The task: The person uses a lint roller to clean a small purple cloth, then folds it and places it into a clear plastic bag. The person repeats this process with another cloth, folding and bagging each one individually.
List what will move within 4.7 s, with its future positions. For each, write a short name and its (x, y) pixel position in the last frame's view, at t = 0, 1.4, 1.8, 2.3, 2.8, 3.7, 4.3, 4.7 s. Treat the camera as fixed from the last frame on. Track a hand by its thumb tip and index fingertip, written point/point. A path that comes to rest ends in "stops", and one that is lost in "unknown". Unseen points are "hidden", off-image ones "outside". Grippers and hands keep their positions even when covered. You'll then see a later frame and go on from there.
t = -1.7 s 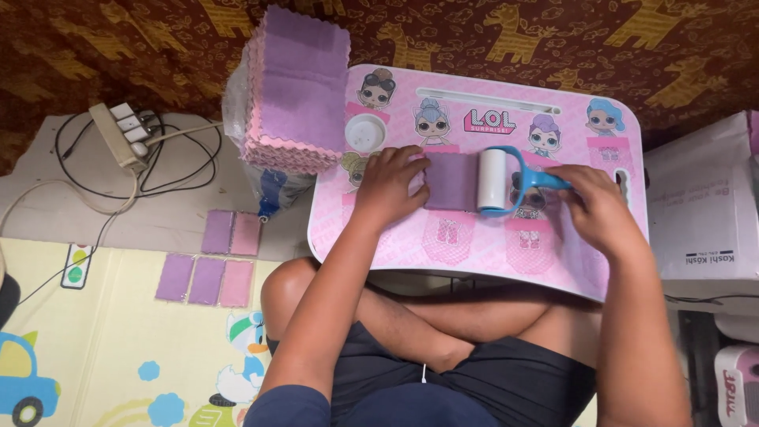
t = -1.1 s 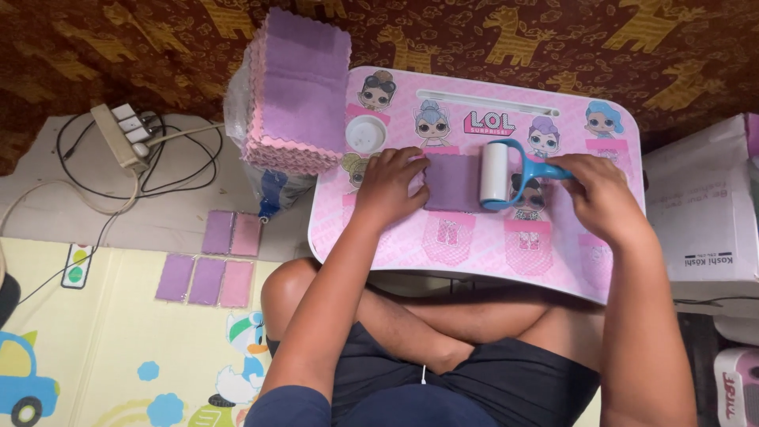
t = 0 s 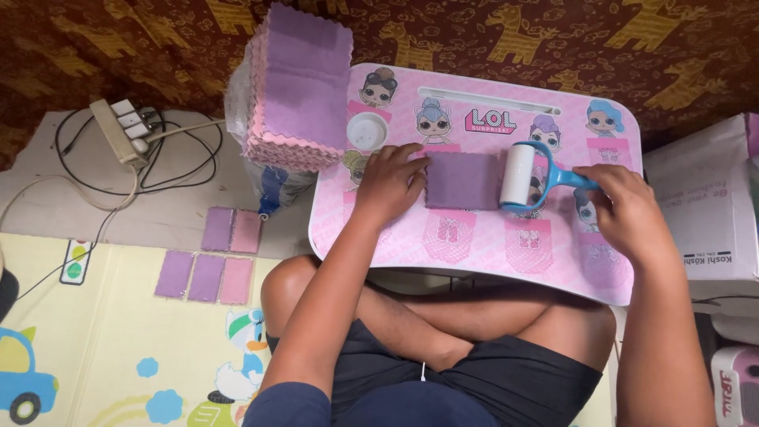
blue lint roller: (543, 177) (565, 154) (572, 152) (572, 152) (572, 152) (572, 152) (542, 153) (525, 194)
small purple cloth: (461, 180) (461, 180) (466, 180) (464, 179) (466, 182) (482, 197) (474, 196) (475, 200)
left hand: (421, 173)/(430, 163) (419, 170)/(425, 155) (437, 203)/(441, 186) (431, 201)/(427, 199) (423, 203)/(425, 200) (441, 187)/(427, 145) (434, 209)/(431, 181) (434, 206)/(432, 182)
right hand: (600, 198)/(579, 172) (552, 202)/(565, 171) (482, 212)/(498, 188) (478, 210)/(485, 190) (471, 217)/(484, 191) (508, 187)/(533, 151) (562, 188)/(569, 164) (565, 207)/(554, 184)

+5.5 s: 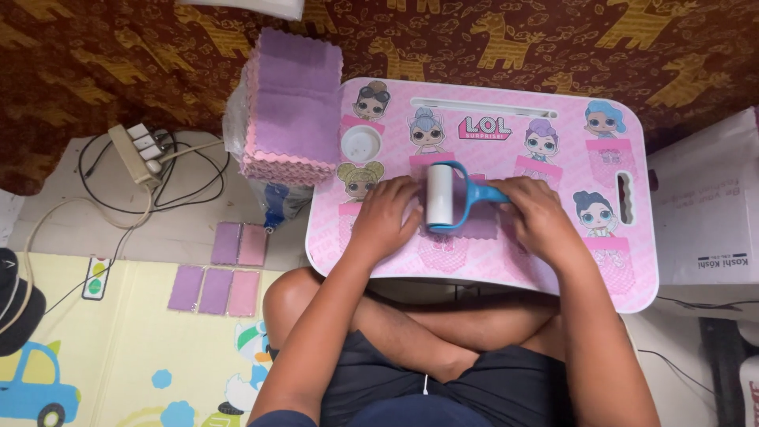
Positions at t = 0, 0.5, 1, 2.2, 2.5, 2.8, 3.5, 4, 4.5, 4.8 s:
blue lint roller: (467, 193) (541, 200) (451, 199) (455, 199) (474, 201) (532, 202) (561, 159) stops
left hand: (419, 211)/(418, 190) (423, 219)/(420, 192) (402, 198)/(409, 176) (409, 203)/(412, 181) (413, 205)/(415, 183) (419, 211)/(419, 190) (419, 207)/(419, 185) (419, 206)/(418, 194) (431, 259)/(429, 248) (421, 254)/(421, 243)
right hand: (499, 203)/(487, 183) (585, 217)/(572, 194) (490, 215)/(471, 188) (490, 207)/(477, 188) (510, 211)/(498, 192) (570, 220)/(562, 197) (551, 201)/(580, 180) (463, 239)/(467, 220) (474, 225)/(467, 208) (464, 259)/(465, 238)

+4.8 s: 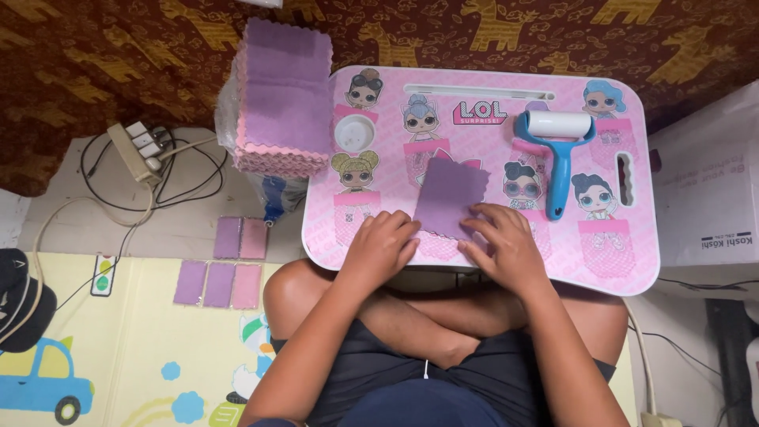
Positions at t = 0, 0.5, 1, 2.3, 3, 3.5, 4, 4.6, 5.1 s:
small purple cloth: (451, 199) (450, 203) (449, 202) (451, 202) (452, 197) (454, 182) stops
left hand: (417, 241)/(417, 230) (420, 243)/(418, 239) (425, 235)/(419, 237) (418, 225)/(429, 216) (424, 215)/(430, 204) (432, 187)/(425, 177) (429, 183)/(421, 172) stops
right hand: (461, 245)/(462, 224) (466, 237)/(465, 222) (458, 245)/(465, 221) (476, 237)/(467, 224) (477, 219)/(477, 202) (474, 186)/(481, 186) (474, 176)/(485, 162) (479, 191)/(483, 176) (481, 185)/(484, 174)

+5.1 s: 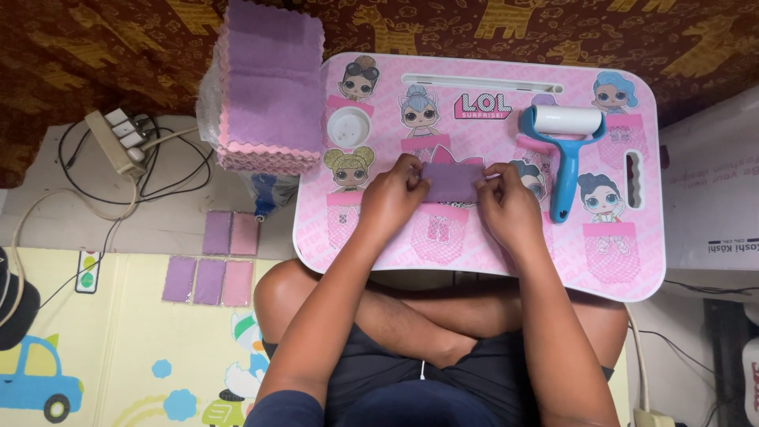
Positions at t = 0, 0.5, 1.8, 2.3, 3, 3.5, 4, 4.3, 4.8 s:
blue lint roller: (568, 139) (568, 139) (522, 180) (482, 179) (507, 181) (514, 181) (451, 183) (505, 182) (558, 149)
left hand: (426, 187)/(418, 172) (427, 185)/(425, 175) (408, 189)/(421, 189) (386, 180)/(409, 184) (412, 195)/(421, 192) (403, 188)/(416, 185) (397, 183)/(410, 188) (426, 216)/(423, 193) (425, 215)/(423, 190)
right hand: (483, 187)/(486, 175) (482, 184)/(478, 176) (569, 198)/(548, 174) (519, 191)/(506, 170) (554, 202)/(530, 176) (557, 196)/(541, 174) (487, 190)/(471, 170) (541, 196)/(531, 173) (556, 187)/(577, 166)

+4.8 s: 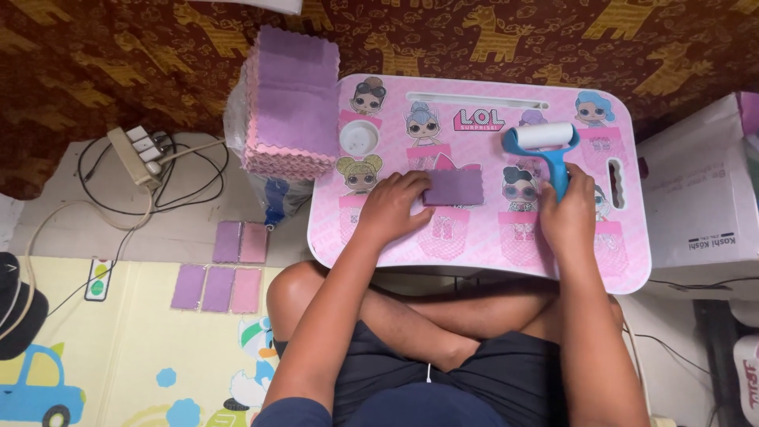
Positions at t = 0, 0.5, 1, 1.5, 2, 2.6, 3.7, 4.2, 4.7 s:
blue lint roller: (549, 152) (549, 154) (549, 154) (549, 154) (547, 152) (451, 183) (445, 187) (448, 185) (509, 188)
left hand: (431, 211)/(429, 188) (429, 199)/(428, 188) (432, 195)/(427, 188) (425, 196)/(421, 162) (424, 196)/(425, 188) (407, 186)/(409, 166) (398, 182)/(406, 170) (406, 183)/(408, 170) (418, 199)/(421, 185)
right hand: (548, 185)/(567, 166) (461, 205)/(468, 181) (450, 207)/(461, 182) (469, 186)/(477, 157) (533, 186)/(565, 162) (478, 192)/(469, 176) (472, 193)/(461, 175) (476, 193)/(464, 175) (543, 200)/(530, 179)

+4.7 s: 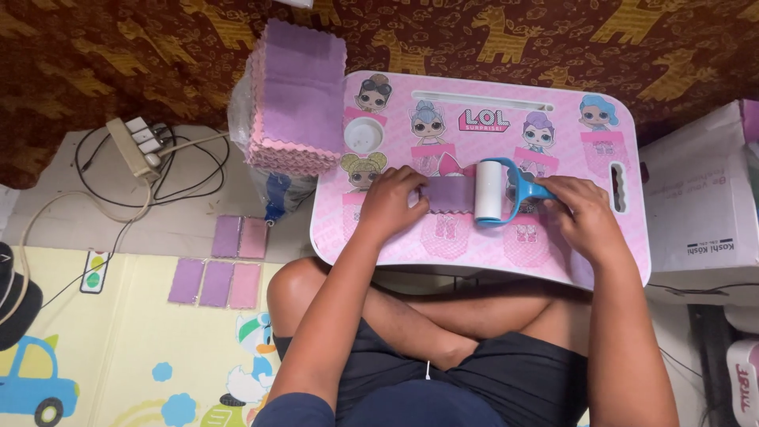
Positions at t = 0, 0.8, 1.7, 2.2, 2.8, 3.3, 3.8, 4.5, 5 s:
blue lint roller: (515, 190) (481, 186) outside outside outside outside outside outside hidden
clear plastic bag: hidden hidden hidden hidden hidden hidden hidden (325, 131) (378, 221)
left hand: (423, 198)/(426, 185) (420, 197)/(424, 186) (422, 196)/(426, 188) (421, 196)/(425, 188) (413, 169)/(415, 160) outside outside (338, 158)/(341, 161) (392, 258)/(377, 250)
right hand: (548, 203)/(536, 181) (510, 197)/(500, 178) (547, 19)/outside outside (525, 189)/(528, 173) (530, 189)/(531, 175) (533, 188)/(531, 175) (529, 188)/(529, 177) (523, 187)/(526, 176)

